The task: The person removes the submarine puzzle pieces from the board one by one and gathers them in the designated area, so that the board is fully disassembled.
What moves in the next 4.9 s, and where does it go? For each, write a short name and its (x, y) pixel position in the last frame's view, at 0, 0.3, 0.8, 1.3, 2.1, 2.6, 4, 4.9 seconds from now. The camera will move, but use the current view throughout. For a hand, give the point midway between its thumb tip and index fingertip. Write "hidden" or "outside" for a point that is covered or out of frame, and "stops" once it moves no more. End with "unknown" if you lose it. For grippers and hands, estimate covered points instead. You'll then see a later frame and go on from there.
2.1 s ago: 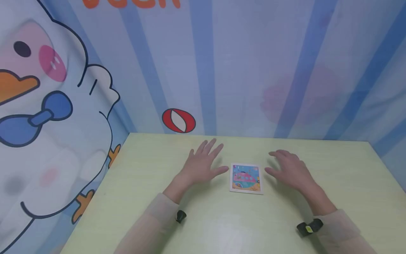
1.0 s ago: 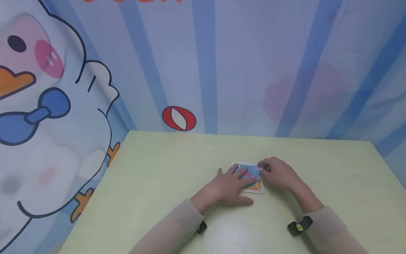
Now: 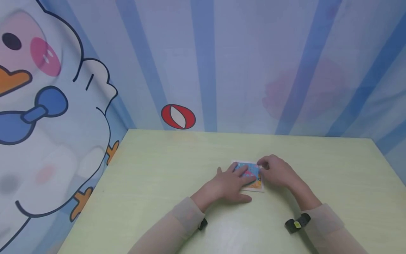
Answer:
blue corner puzzle piece with pink spot: (255, 168) (254, 167) (255, 166) (276, 165) (301, 169) stops
right hand: (254, 164) (254, 161) (255, 160) (273, 158) (296, 162) (297, 162) (258, 161) (247, 164)

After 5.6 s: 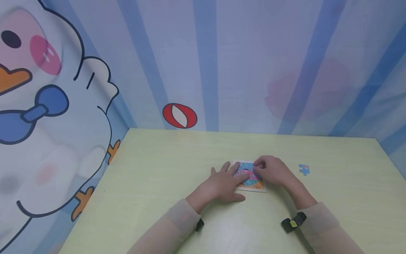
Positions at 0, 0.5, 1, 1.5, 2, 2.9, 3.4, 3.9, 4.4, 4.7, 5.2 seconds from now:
blue edge puzzle piece with dark mark: (249, 167) (249, 166) (249, 166) (249, 166) (265, 164) (287, 166) stops
right hand: (250, 164) (250, 164) (247, 164) (248, 164) (262, 159) (282, 161) (283, 160) (283, 159) (268, 161) (255, 162) (241, 165)

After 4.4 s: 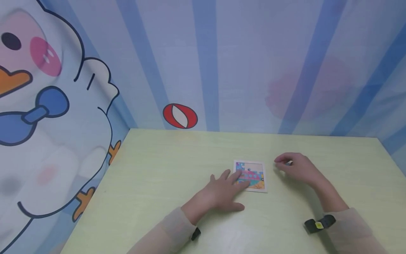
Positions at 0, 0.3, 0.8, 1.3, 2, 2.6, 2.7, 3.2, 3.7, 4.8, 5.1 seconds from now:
blue and purple corner puzzle piece: (240, 167) (240, 167) (240, 167) (240, 167) (240, 166) (248, 164) (251, 163) (268, 163) (274, 164) stops
right hand: (269, 161) (255, 162) (242, 165) (241, 165) (241, 166) (248, 163) (251, 162) (267, 163) (272, 164) (266, 165) (259, 169)

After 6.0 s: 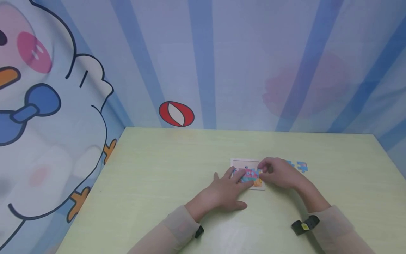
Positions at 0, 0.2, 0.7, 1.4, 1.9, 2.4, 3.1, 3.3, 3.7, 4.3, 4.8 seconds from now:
pink and blue puzzle piece with yellow mark: (256, 174) (256, 174) (256, 173) (256, 172) (256, 172) (265, 170) (297, 174) (303, 177) stops
right hand: (254, 170) (254, 169) (255, 167) (255, 167) (255, 167) (263, 163) (292, 168) (297, 170) (299, 171) (298, 170) (295, 167)

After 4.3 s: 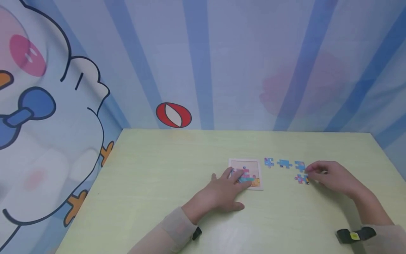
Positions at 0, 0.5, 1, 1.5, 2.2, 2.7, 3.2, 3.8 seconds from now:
pink submarine body puzzle piece: (246, 173) (246, 173) (246, 173) (246, 173) (244, 173) (244, 172) (249, 171) (275, 172)
right hand: (296, 169) (293, 166) (273, 167) (248, 165) (241, 166) (241, 164) (246, 162) (270, 163)

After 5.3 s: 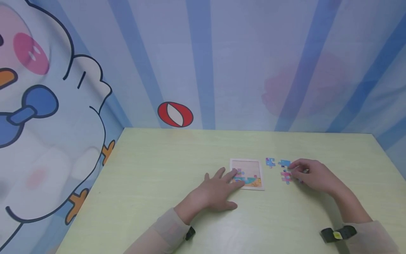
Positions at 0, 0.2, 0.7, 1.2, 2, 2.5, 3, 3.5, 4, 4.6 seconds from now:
pink and blue edge puzzle piece: (239, 173) (239, 173) (239, 173) (239, 173) (239, 173) (237, 172) (243, 170) (266, 168) (272, 173) (271, 174)
right hand: (282, 168) (279, 167) (267, 167) (250, 168) (237, 168) (238, 167) (244, 165) (265, 163) (270, 168) (268, 167)

